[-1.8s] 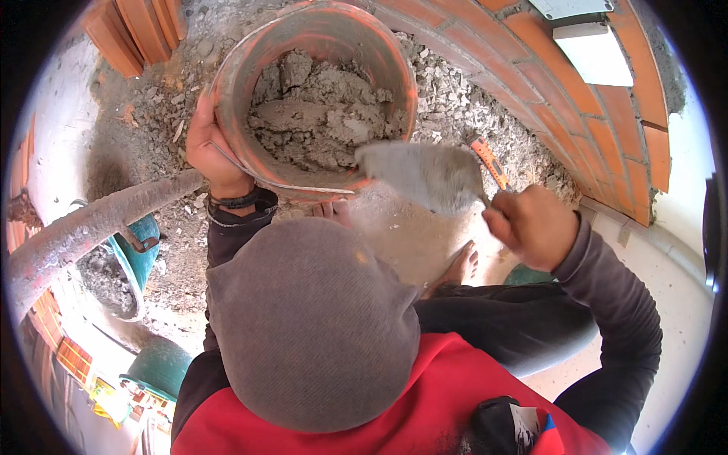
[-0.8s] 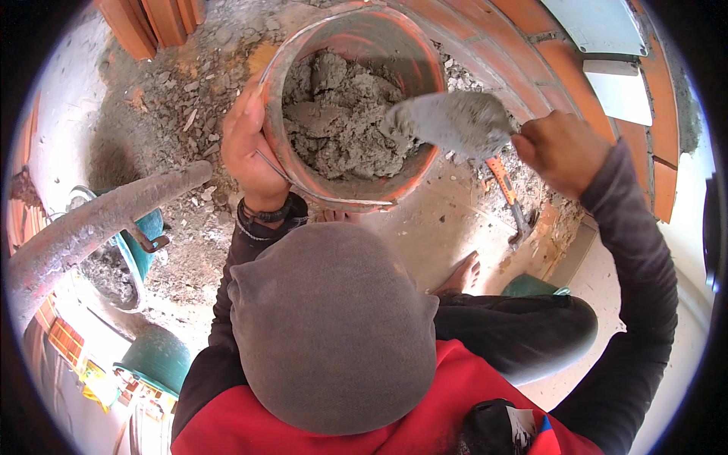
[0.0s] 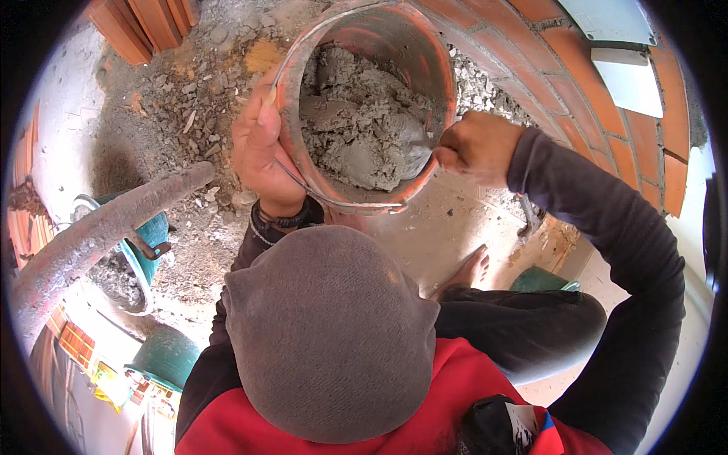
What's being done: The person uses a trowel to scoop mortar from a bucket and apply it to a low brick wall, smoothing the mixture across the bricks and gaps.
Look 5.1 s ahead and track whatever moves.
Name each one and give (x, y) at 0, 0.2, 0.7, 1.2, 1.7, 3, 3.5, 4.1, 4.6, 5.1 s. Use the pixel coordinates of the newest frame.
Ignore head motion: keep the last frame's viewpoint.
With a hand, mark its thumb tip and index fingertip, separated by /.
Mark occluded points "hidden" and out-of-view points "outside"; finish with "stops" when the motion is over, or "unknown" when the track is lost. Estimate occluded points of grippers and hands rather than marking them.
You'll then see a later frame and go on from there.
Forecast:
steel trowel with wooden handle: (400, 148) (389, 162) (427, 67) (440, 101) (491, 108) (454, 106) (474, 149) (412, 164) (450, 150) (656, 233)
orange mortar bucket: (366, 107) (361, 106) (349, 106) (353, 105) (357, 102) (358, 102) (358, 98) (371, 103) (340, 108) (290, 95)
left hand: (250, 113)/(287, 61) (247, 116)/(278, 64) (225, 113)/(254, 75) (235, 110)/(270, 67) (233, 101)/(269, 61) (246, 108)/(278, 61) (238, 93)/(270, 55) (264, 100)/(300, 55) (205, 133)/(235, 96) (165, 129)/(199, 115)
right hand: (441, 154)/(459, 160) (443, 166)/(456, 175) (491, 152)/(495, 136) (507, 118)/(532, 127) (547, 138)/(557, 143) (516, 134)/(524, 129) (533, 125)/(527, 113) (458, 179)/(464, 168) (486, 185)/(499, 179) (640, 267)/(641, 257)

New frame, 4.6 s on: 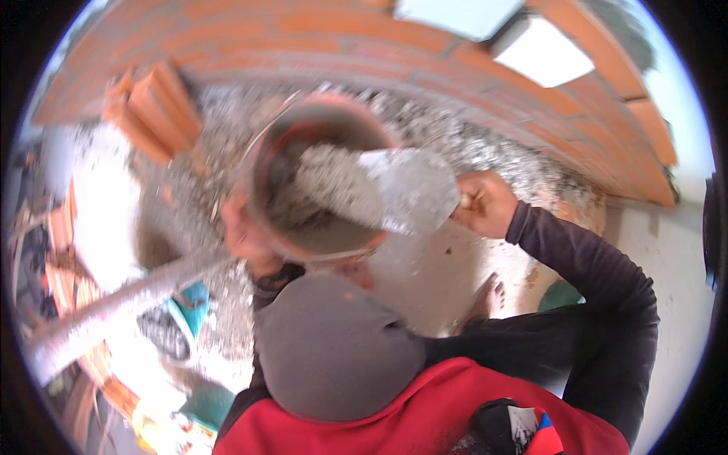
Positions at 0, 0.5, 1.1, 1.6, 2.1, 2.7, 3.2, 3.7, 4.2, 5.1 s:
steel trowel with wooden handle: (409, 191) (647, 187) (671, 129) (674, 125) (673, 124) (677, 127) (674, 129) (670, 128) (675, 118) (673, 135)
orange mortar bucket: (324, 179) (285, 175) (316, 160) stops
left hand: (221, 218)/(237, 188) (193, 216)/(217, 204) (613, 165)/(611, 109) (641, 101)/(630, 108) unknown
right hand: (450, 212)/(463, 202) (642, 232)/(639, 221) (677, 184)/(683, 194) (682, 174)/(686, 179) (682, 177)/(688, 183) (688, 182)/(692, 187) (683, 179)/(689, 186) (682, 177)/(689, 181) (686, 172)/(693, 183) (681, 182)/(686, 192)

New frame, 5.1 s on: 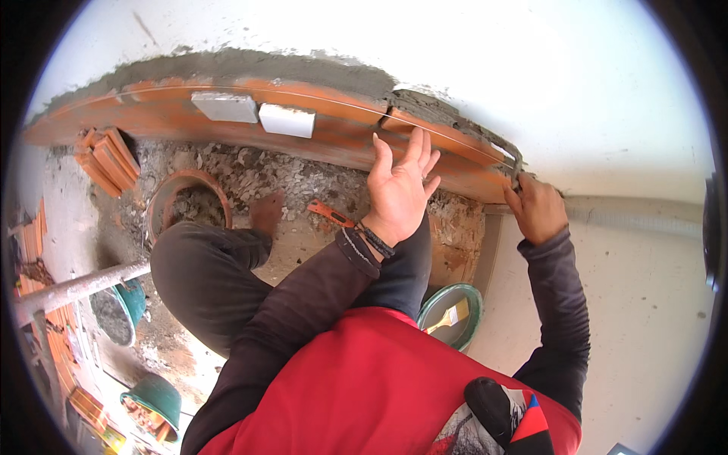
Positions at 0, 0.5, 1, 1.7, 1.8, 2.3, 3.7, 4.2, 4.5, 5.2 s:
steel trowel with wooden handle: (496, 140) (492, 161) (455, 191) (495, 184) (532, 160) (507, 138) (465, 187) (507, 196) (529, 176) (541, 174)
right hand: (508, 186)/(524, 194) (508, 227)/(515, 232) (499, 204)/(487, 226) (533, 228)/(526, 236) (538, 227)/(541, 219) (526, 184)/(538, 184) (510, 203)/(495, 229) (543, 222)/(530, 244) (534, 238)/(539, 237) (552, 222)/(562, 216)

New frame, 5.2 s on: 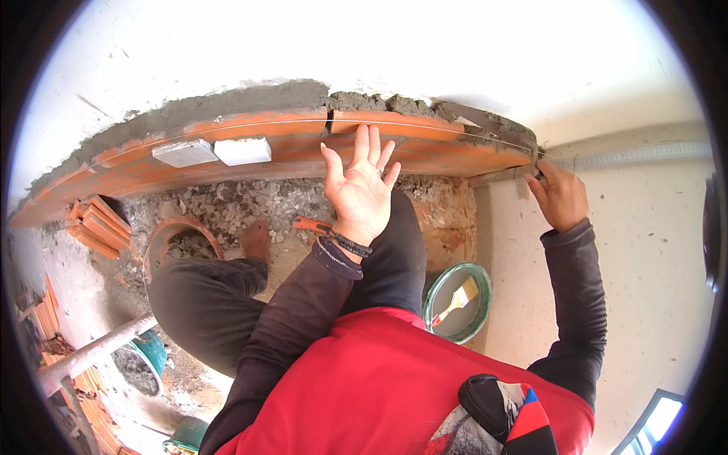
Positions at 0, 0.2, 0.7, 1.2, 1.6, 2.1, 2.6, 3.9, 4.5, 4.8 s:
steel trowel with wooden handle: (508, 132) (514, 134) (503, 126) (508, 123) (499, 133) (496, 121) (466, 114) (435, 107) (413, 118) (452, 130)
right hand: (532, 178)/(541, 169) (529, 172)/(537, 162) (522, 165)/(529, 156) (520, 167)/(527, 156) (515, 167)/(521, 157) (512, 164)/(518, 154) (492, 154)/(501, 145) (463, 146)/(474, 136) (460, 145)/(472, 136) (494, 150)/(508, 156)

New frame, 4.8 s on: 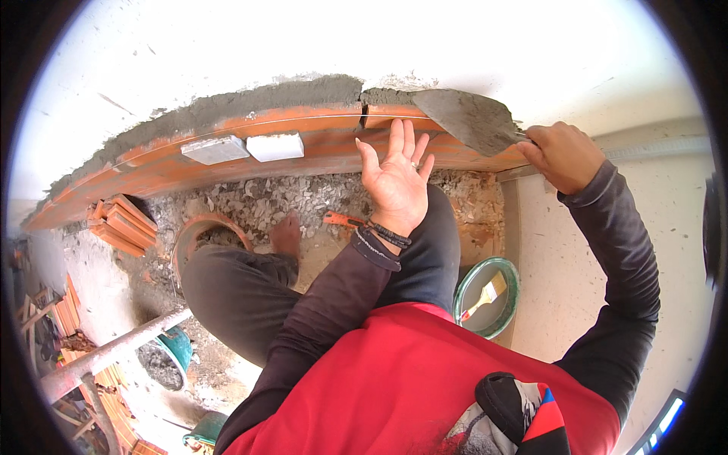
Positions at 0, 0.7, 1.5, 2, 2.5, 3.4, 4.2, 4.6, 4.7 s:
steel trowel with wooden handle: (483, 124) (501, 137) (524, 144) (490, 168) (443, 154) (451, 130) (444, 119) (502, 132) (525, 142)
left hand: (357, 139)/(402, 120) (359, 138)/(399, 119) (364, 139)/(401, 120) (364, 142)/(402, 121) (365, 145)/(408, 124) (360, 147)/(408, 120) (360, 145)/(404, 120) (367, 144)/(403, 125) (379, 141)/(403, 133)
right hand: (525, 143)/(537, 150) (542, 160)/(544, 161) (558, 176)/(563, 184) (520, 191)/(506, 209) (465, 161)/(450, 185) (498, 154)/(499, 156) (498, 139)/(508, 144) (544, 148)/(555, 158) (563, 174)/(569, 179)

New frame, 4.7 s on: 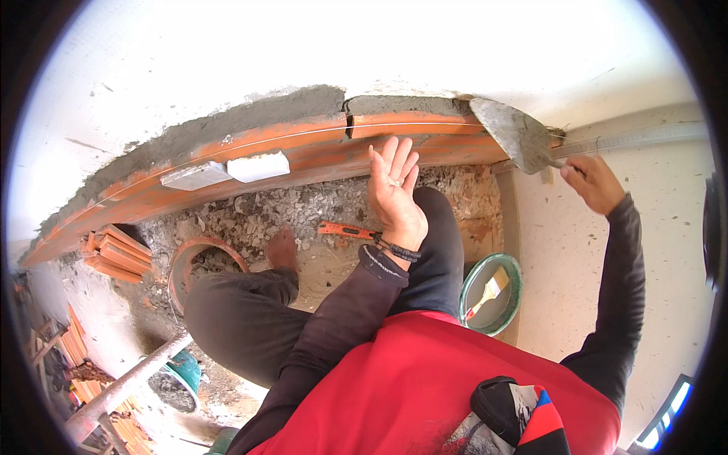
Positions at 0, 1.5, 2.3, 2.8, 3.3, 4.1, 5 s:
steel trowel with wooden handle: (523, 139) (580, 186) (579, 188) (584, 169) (552, 130) (456, 78) (442, 86)
left hand: (368, 152)/(393, 139) (404, 120)/(424, 136) (404, 122)/(418, 138) (351, 135)/(344, 140) (327, 153)/(324, 145) (339, 150)/(325, 139) (327, 154)/(316, 144)
right hand: (564, 171)/(571, 176) (553, 180)/(546, 175) (555, 179)/(547, 172) (567, 178)/(554, 168) (540, 173)/(525, 161) (507, 132)/(506, 109) (498, 136)/(495, 112)

